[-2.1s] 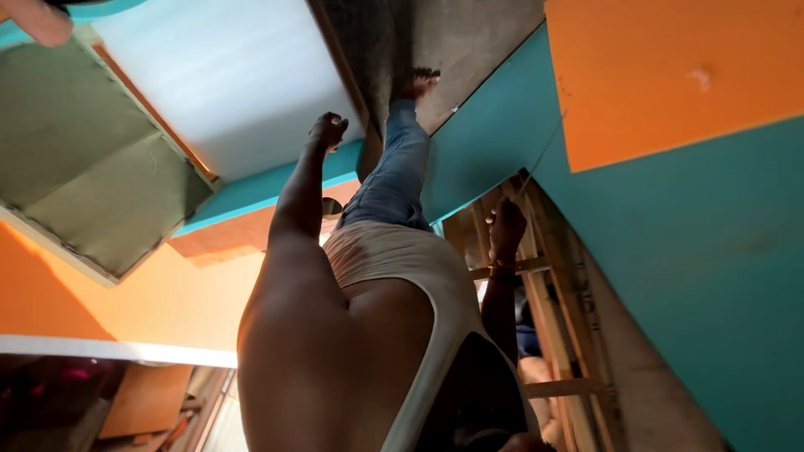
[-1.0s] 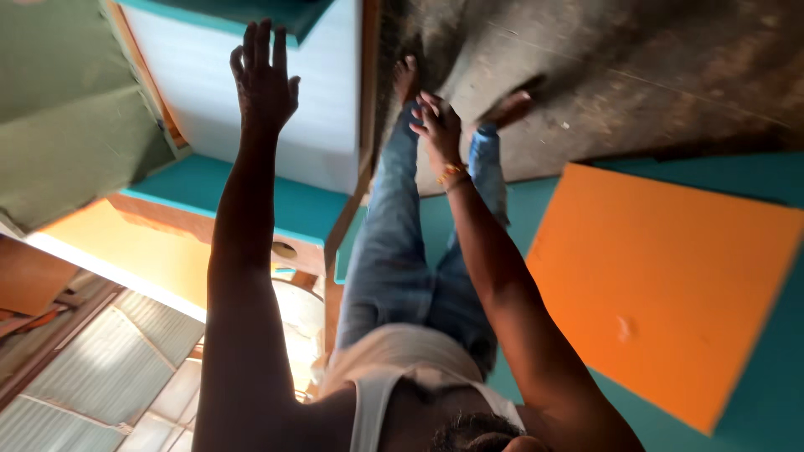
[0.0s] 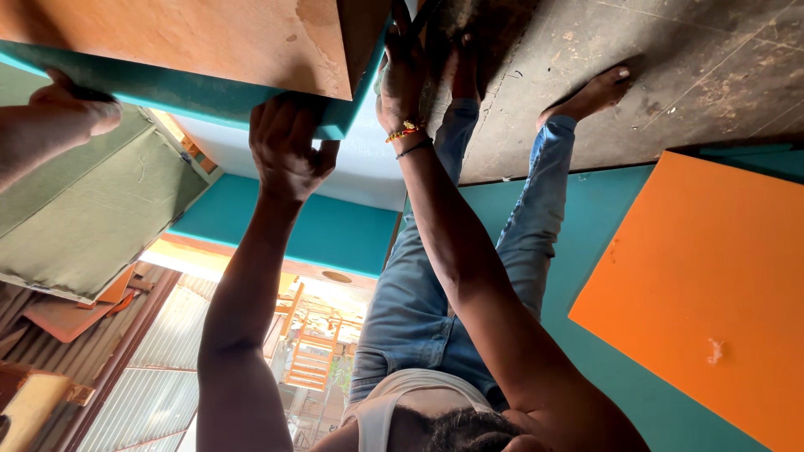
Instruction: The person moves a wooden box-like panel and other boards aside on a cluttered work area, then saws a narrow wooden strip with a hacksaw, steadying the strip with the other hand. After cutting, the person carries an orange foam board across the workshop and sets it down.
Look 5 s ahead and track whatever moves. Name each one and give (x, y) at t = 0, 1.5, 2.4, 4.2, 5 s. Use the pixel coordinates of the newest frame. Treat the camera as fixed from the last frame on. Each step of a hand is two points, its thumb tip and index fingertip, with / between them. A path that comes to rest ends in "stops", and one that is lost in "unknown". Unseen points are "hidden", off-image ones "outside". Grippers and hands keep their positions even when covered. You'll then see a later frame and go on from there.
long steel blade with yellow taped handle: hidden hidden hidden (580, 108) (588, 136)
left hand: (332, 115)/(318, 111) (337, 117)/(331, 101) (350, 130)/(250, 120) (219, 72)/outside outside
right hand: (389, 32)/(397, 5) (395, 31)/(394, 8) (436, 48)/(434, 28) (556, 173)/(548, 167) (563, 193)/(555, 188)

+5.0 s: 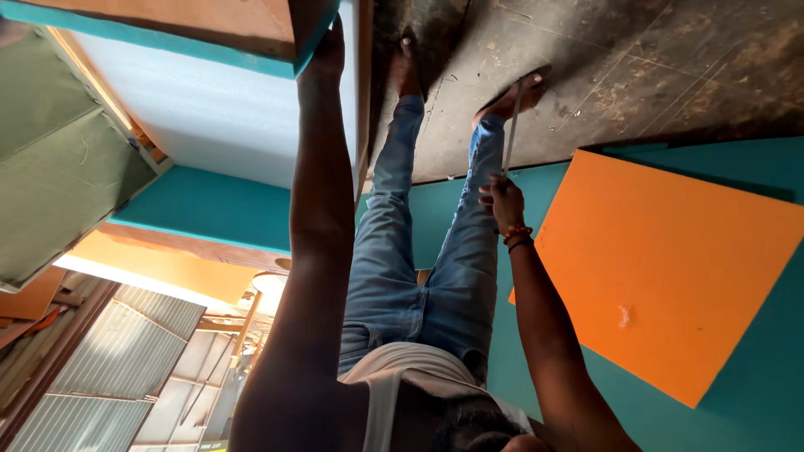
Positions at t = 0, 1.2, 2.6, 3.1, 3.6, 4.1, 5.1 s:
long steel blade with yellow taped handle: (513, 132) outside outside outside outside outside outside
right hand: (494, 182)/(488, 178) outside outside outside outside outside outside

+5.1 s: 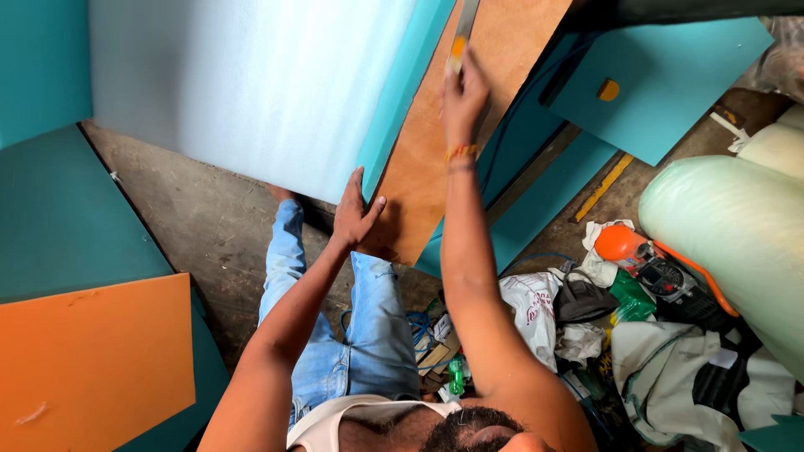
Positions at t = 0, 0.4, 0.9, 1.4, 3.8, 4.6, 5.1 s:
long steel blade with yellow taped handle: (466, 20) (458, 37) (455, 41) (446, 45) hidden (465, 63) (455, 59)
right hand: (449, 67)/(465, 41) (444, 84)/(459, 60) (437, 96)/(450, 73) (427, 109)/(440, 88) (485, 64)/(492, 71) (470, 87)/(474, 68) (461, 90)/(467, 70)

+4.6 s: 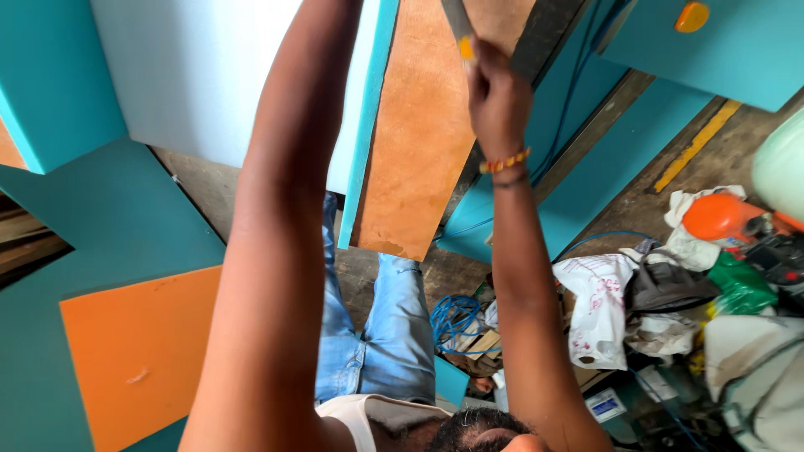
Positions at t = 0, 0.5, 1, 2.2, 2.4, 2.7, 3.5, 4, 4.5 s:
long steel blade with yellow taped handle: (457, 18) (446, 15) outside (450, 180) (465, 132) (450, 34) (457, 78) (461, 137) (462, 142)
right hand: (467, 47)/(468, 21) (459, 52)/(462, 26) (449, 46)/(456, 16) (427, 220)/(430, 216) (417, 206)/(422, 200) (419, 125)/(443, 97) (424, 174)/(433, 156) (434, 237)/(440, 224) (439, 237)/(435, 224)

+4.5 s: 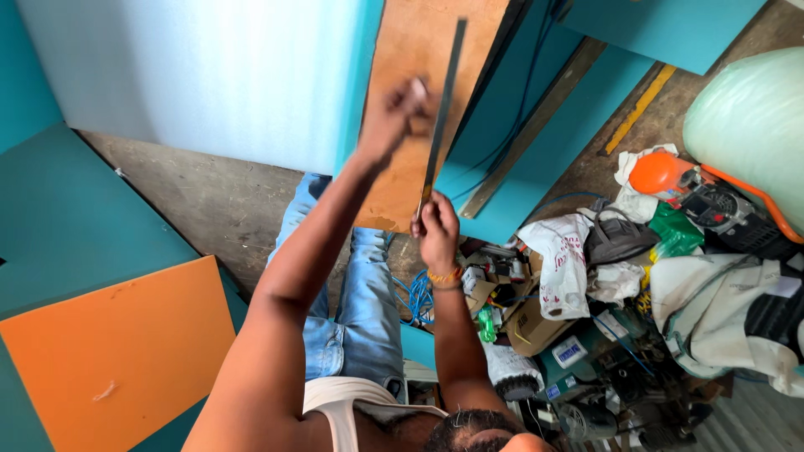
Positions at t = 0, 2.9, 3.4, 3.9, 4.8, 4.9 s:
long steel blade with yellow taped handle: (443, 113) (411, 14) outside (405, 24) (401, 30) (407, 15)
left hand: (416, 82)/(423, 80) outside unknown
right hand: (427, 209)/(421, 197) (404, 58)/(421, 22) (407, 70)/(419, 36) (403, 75)/(415, 39) (401, 84)/(408, 52) (403, 72)/(412, 38)

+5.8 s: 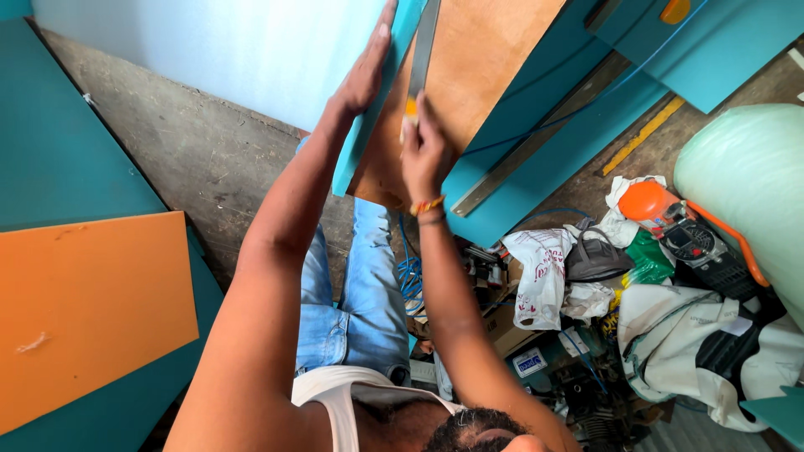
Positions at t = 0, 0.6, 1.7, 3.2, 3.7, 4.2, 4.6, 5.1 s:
long steel blade with yellow taped handle: (423, 48) (415, 44) (380, 101) (344, 178) (333, 179) (359, 242) (435, 298) (449, 278)
narrow teal foam strip: (379, 90) (379, 90) (379, 90) hidden hidden hidden (153, 370) (187, 302)
left hand: (383, 32)/(392, 2) (359, 77)/(364, 49) unknown
right hand: (414, 100)/(428, 74) (404, 109)/(416, 86) (375, 145)/(384, 122) (347, 214)/(352, 198) (339, 227)/(344, 213) (382, 299)/(385, 284) (430, 312)/(428, 315) (449, 309)/(449, 304)

